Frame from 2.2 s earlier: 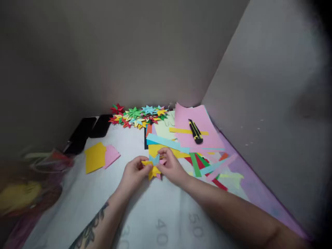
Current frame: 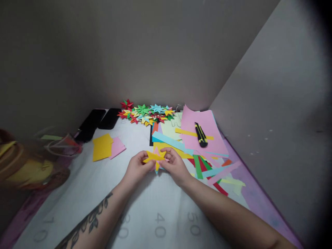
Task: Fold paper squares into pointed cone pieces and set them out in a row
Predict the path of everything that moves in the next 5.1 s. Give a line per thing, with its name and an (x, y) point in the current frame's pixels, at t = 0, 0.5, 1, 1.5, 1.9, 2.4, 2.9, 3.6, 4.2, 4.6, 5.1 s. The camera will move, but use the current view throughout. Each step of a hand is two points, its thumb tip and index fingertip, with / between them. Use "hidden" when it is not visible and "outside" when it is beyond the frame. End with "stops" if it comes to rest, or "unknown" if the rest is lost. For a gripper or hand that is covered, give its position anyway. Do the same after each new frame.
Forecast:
left hand: (157, 162)/(154, 160) (157, 164)/(154, 161) (155, 157)/(154, 152) (156, 162)/(153, 154) (157, 166)/(156, 160) (154, 166)/(157, 160) (155, 164)/(156, 158) (157, 162)/(156, 158) (155, 162)/(155, 158) (152, 159)/(145, 148) (154, 159)/(147, 147)
right hand: (159, 161)/(161, 152) (159, 162)/(161, 152) (161, 158)/(166, 151) (158, 161)/(161, 155) (164, 161)/(163, 159) (168, 161)/(164, 166) (167, 161)/(162, 163) (164, 155)/(164, 155) (164, 155)/(164, 153) (163, 157)/(159, 154) (157, 162)/(156, 153)

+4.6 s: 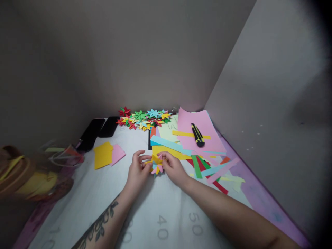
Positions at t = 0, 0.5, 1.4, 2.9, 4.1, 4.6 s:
left hand: (151, 162)/(145, 153) (153, 162)/(146, 151) (157, 167)/(151, 161) (150, 159)/(148, 151) (153, 164)/(146, 155) (153, 169)/(147, 154)
right hand: (162, 160)/(157, 157) (157, 165)/(155, 156) (157, 165)/(158, 159) (165, 157)/(165, 150) (157, 165)/(160, 155) (164, 159)/(159, 163)

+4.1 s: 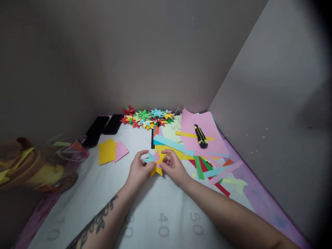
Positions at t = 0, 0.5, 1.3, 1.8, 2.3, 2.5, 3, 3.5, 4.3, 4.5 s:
left hand: (156, 162)/(149, 153) (155, 167)/(150, 153) (155, 161)/(142, 148) (155, 160)/(139, 148) (157, 159)/(151, 152) (156, 161)/(151, 155) (152, 153)/(151, 151) (151, 156)/(147, 149) (161, 163)/(155, 152) (159, 162)/(155, 154)
right hand: (159, 163)/(162, 154) (166, 157)/(162, 161) (164, 159)/(163, 153) (172, 155)/(169, 161) (160, 162)/(164, 152) (160, 164)/(163, 152) (166, 161)/(165, 158) (168, 156)/(167, 149) (160, 160)/(163, 158) (159, 161)/(162, 159)

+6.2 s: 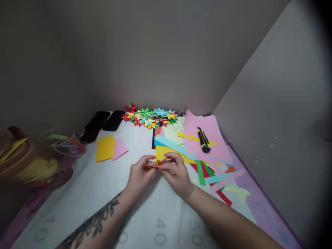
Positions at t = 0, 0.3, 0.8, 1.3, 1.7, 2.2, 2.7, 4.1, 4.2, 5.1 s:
yellow, pink and blue origami star: (156, 165) (159, 164) (160, 164) (159, 164) (160, 164) (162, 166) (159, 162) (159, 165) stops
left hand: (156, 167)/(155, 158) (155, 167)/(156, 159) (156, 166)/(157, 158) (159, 166)/(156, 156) (161, 166)/(156, 156) (164, 169)/(159, 159) (161, 165)/(155, 155) (156, 167)/(155, 162) stops
right hand: (162, 167)/(159, 168) (165, 166)/(161, 166) (164, 164)/(165, 163) (163, 164)/(161, 165) (165, 162)/(164, 157) (166, 162)/(168, 154) (165, 162)/(168, 155) (166, 165)/(161, 167) stops

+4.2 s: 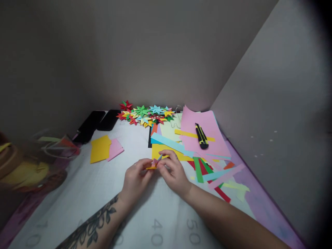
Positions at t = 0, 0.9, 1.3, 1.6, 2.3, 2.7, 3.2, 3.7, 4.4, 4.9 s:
left hand: (152, 168)/(152, 163) (153, 167)/(150, 160) (155, 169)/(152, 160) (157, 168)/(153, 159) (155, 166)/(149, 155) stops
right hand: (161, 164)/(157, 168) (158, 167)/(156, 168) (159, 165)/(160, 165) (161, 163)/(163, 156) (161, 164)/(162, 158) (161, 167)/(159, 166) (161, 165)/(158, 167) (161, 163)/(159, 166) (159, 164)/(160, 167) (161, 163)/(166, 153)

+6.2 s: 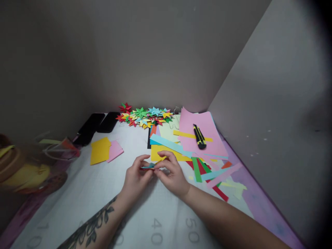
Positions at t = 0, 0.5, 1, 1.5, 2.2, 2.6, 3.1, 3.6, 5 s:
right hand: (157, 169)/(155, 170) (158, 167)/(158, 169) (158, 169)/(156, 170) (159, 168)/(159, 169) (157, 166)/(154, 169) (157, 165)/(159, 165) (157, 165)/(158, 154) (160, 166)/(156, 165) (158, 168)/(154, 169)

